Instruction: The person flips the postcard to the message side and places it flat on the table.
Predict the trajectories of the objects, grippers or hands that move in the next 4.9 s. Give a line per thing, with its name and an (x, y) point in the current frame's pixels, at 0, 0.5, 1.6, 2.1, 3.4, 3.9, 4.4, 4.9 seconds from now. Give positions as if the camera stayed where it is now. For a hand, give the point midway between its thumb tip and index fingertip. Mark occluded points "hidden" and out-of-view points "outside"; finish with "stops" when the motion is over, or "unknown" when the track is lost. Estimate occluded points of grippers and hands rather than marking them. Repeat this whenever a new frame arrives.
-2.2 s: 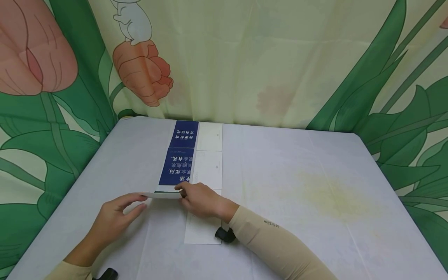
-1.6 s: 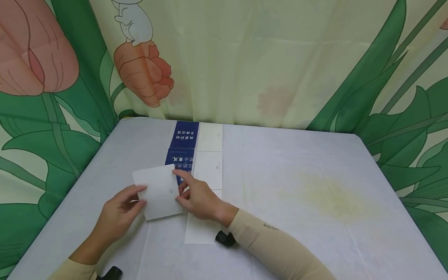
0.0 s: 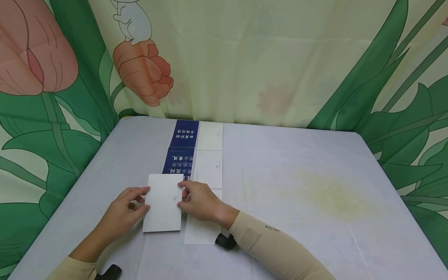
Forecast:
green postcard with white back: (164, 202) (166, 207) (166, 212) stops
left hand: (150, 199) (151, 202) (152, 209) (152, 210) (152, 212) (152, 207) (157, 188) (164, 175)
right hand: (179, 196) (182, 200) (182, 207) (181, 209) (183, 204) (188, 198) (191, 178) (193, 166)

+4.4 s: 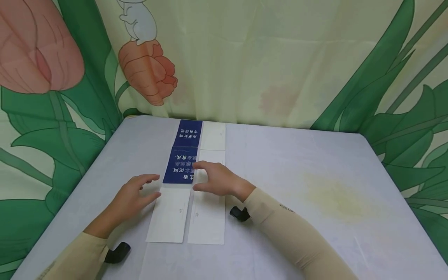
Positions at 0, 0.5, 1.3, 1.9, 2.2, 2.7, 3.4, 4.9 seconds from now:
blue postcard with four text lines and white back: (181, 165) (181, 165) (181, 165) (181, 164) (180, 164) (180, 163) (178, 160) (174, 153)
left hand: (161, 186) (168, 174) (168, 175) (167, 175) (167, 174) (167, 173) (161, 170) (163, 160)
right hand: (195, 177) (196, 165) (192, 169) (191, 171) (191, 171) (192, 164) (191, 162) (192, 149)

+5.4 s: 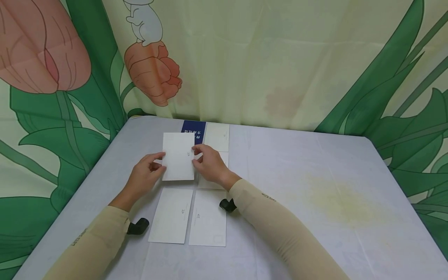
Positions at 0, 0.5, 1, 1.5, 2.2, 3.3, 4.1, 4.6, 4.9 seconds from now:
blue postcard with four text lines and white back: (178, 156) (179, 159) (181, 162) (183, 164) (183, 165) stops
left hand: (166, 160) (165, 162) (168, 163) (170, 164) (170, 166) (169, 167) stops
right hand: (194, 155) (194, 157) (196, 158) (197, 161) (198, 163) (198, 165) (198, 165) (197, 165) (193, 163)

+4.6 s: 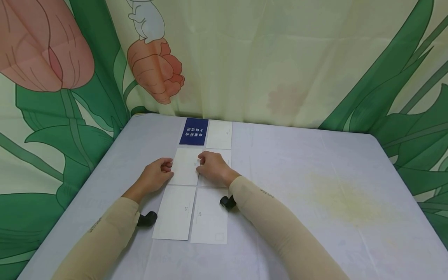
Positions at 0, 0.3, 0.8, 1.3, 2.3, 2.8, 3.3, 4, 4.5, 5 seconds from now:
blue postcard with two text lines and white back: (195, 131) (195, 131) (195, 131) (195, 131) (195, 131) (194, 130) (194, 130) (193, 128) (189, 127) (184, 123)
left hand: (173, 167) (173, 167) (174, 159) (178, 144) (187, 135) (187, 137) (187, 138) (187, 136) (180, 131) (173, 123)
right hand: (199, 163) (196, 161) (197, 156) (200, 140) (200, 135) (200, 137) (200, 136) (203, 133) (202, 128) (200, 120)

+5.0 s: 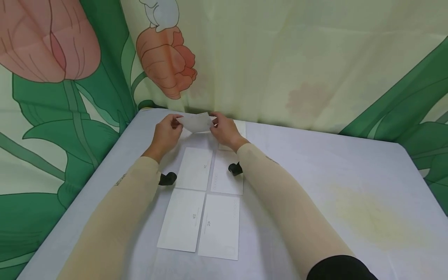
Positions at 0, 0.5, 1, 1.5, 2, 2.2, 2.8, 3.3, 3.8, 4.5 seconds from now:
blue postcard with two text lines and white back: (196, 122) (198, 119) (199, 122) (200, 123) (202, 123) (202, 124) (204, 127) (205, 125) (204, 129) (205, 133)
left hand: (183, 121) (180, 112) (187, 117) (188, 118) (190, 120) (190, 121) (193, 124) (195, 125) (194, 128) (196, 132)
right hand: (213, 119) (216, 113) (213, 116) (213, 122) (216, 121) (217, 122) (217, 125) (217, 127) (216, 129) (216, 133)

